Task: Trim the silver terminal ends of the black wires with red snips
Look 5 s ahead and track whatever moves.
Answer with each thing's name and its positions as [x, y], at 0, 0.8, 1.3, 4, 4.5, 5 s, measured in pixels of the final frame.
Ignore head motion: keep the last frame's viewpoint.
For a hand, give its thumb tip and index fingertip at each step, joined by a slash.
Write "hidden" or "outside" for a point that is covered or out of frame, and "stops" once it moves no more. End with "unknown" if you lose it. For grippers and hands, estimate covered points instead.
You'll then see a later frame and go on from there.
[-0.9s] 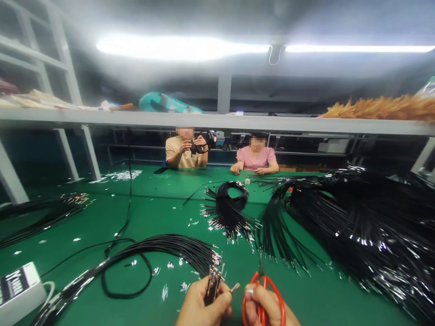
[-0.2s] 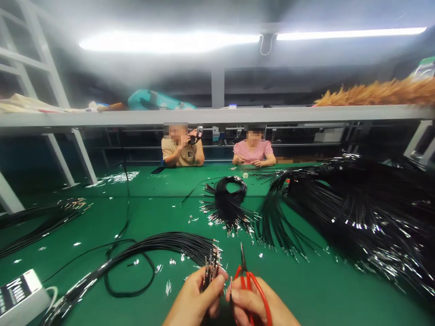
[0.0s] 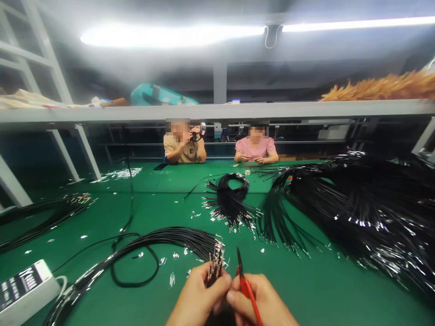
bunch of black wires with silver terminals: [215, 270] [210, 272] [207, 266] [222, 279] stops
left hand: [233, 273]/[228, 282] [234, 274]/[227, 276] [224, 264]/[220, 272] [239, 279]/[237, 286] [239, 280]/[236, 288] [238, 274]/[242, 285]
right hand: [226, 294]/[234, 309] [230, 287]/[231, 296] [231, 281]/[232, 293] unknown

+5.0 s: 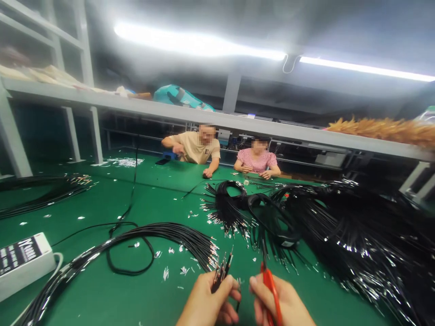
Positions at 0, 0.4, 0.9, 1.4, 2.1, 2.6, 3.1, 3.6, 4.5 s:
red-handled snips: hidden [259, 266] [258, 272] [257, 275] [246, 283] [250, 280] [253, 282] [259, 283] [265, 287]
bunch of black wires with silver terminals: [220, 276] [222, 277] [219, 274] [221, 275] [217, 270] [216, 276] [216, 271] [216, 274] [211, 272]
left hand: [236, 275]/[237, 286] [239, 274]/[233, 285] [236, 272]/[231, 281] [239, 277]/[236, 295] [238, 275]/[229, 278] [235, 275]/[229, 282] [232, 271]/[227, 276] [234, 273]/[230, 279] [229, 267]/[226, 275]

